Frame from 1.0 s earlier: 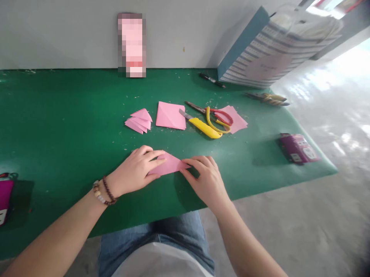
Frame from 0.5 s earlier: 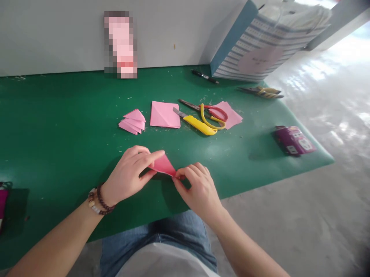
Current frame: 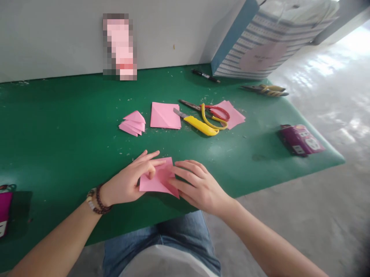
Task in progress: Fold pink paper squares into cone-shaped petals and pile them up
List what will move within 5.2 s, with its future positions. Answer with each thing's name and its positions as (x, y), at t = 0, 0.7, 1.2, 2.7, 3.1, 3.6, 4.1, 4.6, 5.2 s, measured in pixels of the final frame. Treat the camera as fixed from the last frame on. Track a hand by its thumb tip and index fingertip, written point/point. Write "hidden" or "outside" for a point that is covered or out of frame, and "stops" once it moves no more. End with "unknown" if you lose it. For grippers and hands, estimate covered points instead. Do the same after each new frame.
left hand: (152, 181)/(152, 182) (155, 177)/(156, 171) (146, 176)/(156, 173) (148, 173)/(158, 171) (148, 176)/(159, 172) (151, 178)/(158, 175) (149, 179)/(157, 174) (150, 179)/(158, 173) (153, 177)/(156, 177)
right hand: (177, 185)/(170, 182) (176, 164)/(172, 161) (171, 162)/(166, 163) (171, 162)/(166, 163) (171, 162)/(165, 162) (176, 162)/(172, 158) (172, 163)/(169, 162) (171, 161)/(168, 163) (163, 178)/(163, 183)

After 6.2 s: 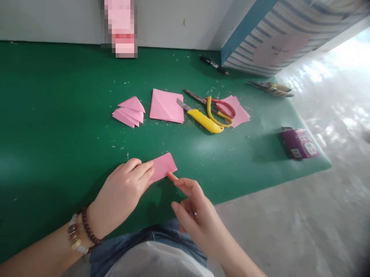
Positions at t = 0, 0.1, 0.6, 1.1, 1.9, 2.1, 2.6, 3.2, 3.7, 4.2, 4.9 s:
pink paper square: (158, 168) (158, 168) (158, 169) (158, 169) (154, 170) (154, 171) (154, 167) (161, 177) (159, 175) (171, 174) (173, 176)
left hand: (150, 177)/(156, 171) (150, 177)/(156, 171) (145, 176)/(156, 171) (145, 175)/(157, 171) (142, 174)/(155, 174) (145, 174)/(155, 174) (150, 172)/(151, 147) (148, 169)/(152, 169) (154, 173)/(160, 164) (162, 180)/(166, 177) (155, 196)/(161, 198)
right hand: (174, 202)/(175, 189) (179, 197)/(180, 186) (181, 189)/(180, 180) (157, 179)/(156, 187) (174, 160)/(172, 151) (174, 162)/(169, 153) (175, 163)/(170, 157) (181, 174)/(179, 176) (179, 172)/(175, 171) (191, 189)/(190, 171) (194, 186)/(191, 190)

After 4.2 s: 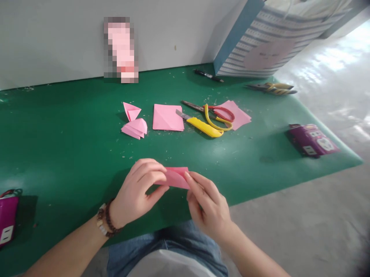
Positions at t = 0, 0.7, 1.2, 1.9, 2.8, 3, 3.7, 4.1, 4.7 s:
left hand: (166, 183)/(168, 180) (160, 198)/(166, 200) (166, 195)/(169, 196) (160, 182)/(169, 180) (165, 190)/(175, 179) (165, 189)/(175, 178) (161, 185)/(176, 177) (159, 184)/(173, 174) (159, 185)/(173, 175)
right hand: (194, 191)/(187, 173) (197, 189)/(195, 193) (189, 185)/(185, 180) (182, 169)/(177, 170) (182, 169)/(177, 169) (182, 169)/(176, 169) (184, 168)/(177, 168) (185, 205)/(180, 204) (186, 216)/(185, 203)

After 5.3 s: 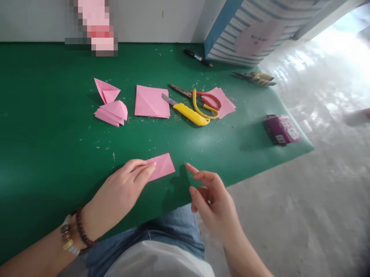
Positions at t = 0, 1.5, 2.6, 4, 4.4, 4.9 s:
pink paper square: (156, 168) (154, 168) (152, 172) (154, 160) stops
left hand: (140, 179)/(156, 167) (144, 178)/(157, 169) (137, 175)/(146, 177) (148, 187)/(156, 174) stops
right hand: (191, 185)/(193, 182) (175, 163)/(176, 157) (161, 190)/(157, 187) (165, 170)/(165, 173) (164, 170)/(164, 173) (166, 170)/(164, 167)

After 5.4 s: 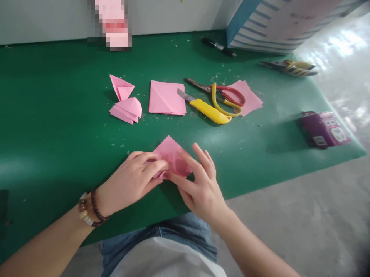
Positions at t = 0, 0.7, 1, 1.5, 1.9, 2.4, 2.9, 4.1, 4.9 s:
left hand: (163, 175)/(168, 166) (160, 170)/(170, 167) (162, 173)/(170, 168) (158, 172)/(170, 168) (160, 173)/(171, 169) (156, 173)/(169, 169) (155, 171)/(169, 172) (161, 195)/(167, 178) (160, 198)/(173, 178)
right hand: (180, 177)/(167, 174) (177, 180)/(166, 176) (183, 192)/(173, 186) (166, 226)/(164, 209) (177, 219)/(174, 196) (195, 192)/(194, 192) (168, 176)/(168, 183) (184, 176)/(179, 175) (176, 163)/(174, 162)

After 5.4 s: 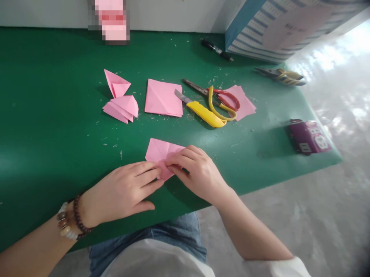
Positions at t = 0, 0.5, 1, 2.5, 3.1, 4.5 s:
pink paper square: (165, 159) (165, 160) (165, 161) (166, 159) (167, 160) (167, 168)
left hand: (153, 201)/(166, 180) (156, 206)/(168, 178) (156, 200)/(170, 177) (154, 196)/(165, 183) (154, 199)/(170, 174) (152, 199)/(157, 180)
right hand: (170, 164)/(168, 165) (170, 165)/(168, 164) (169, 165)/(166, 163) (180, 197)/(182, 188) (176, 171)/(174, 172) (177, 184)/(171, 182)

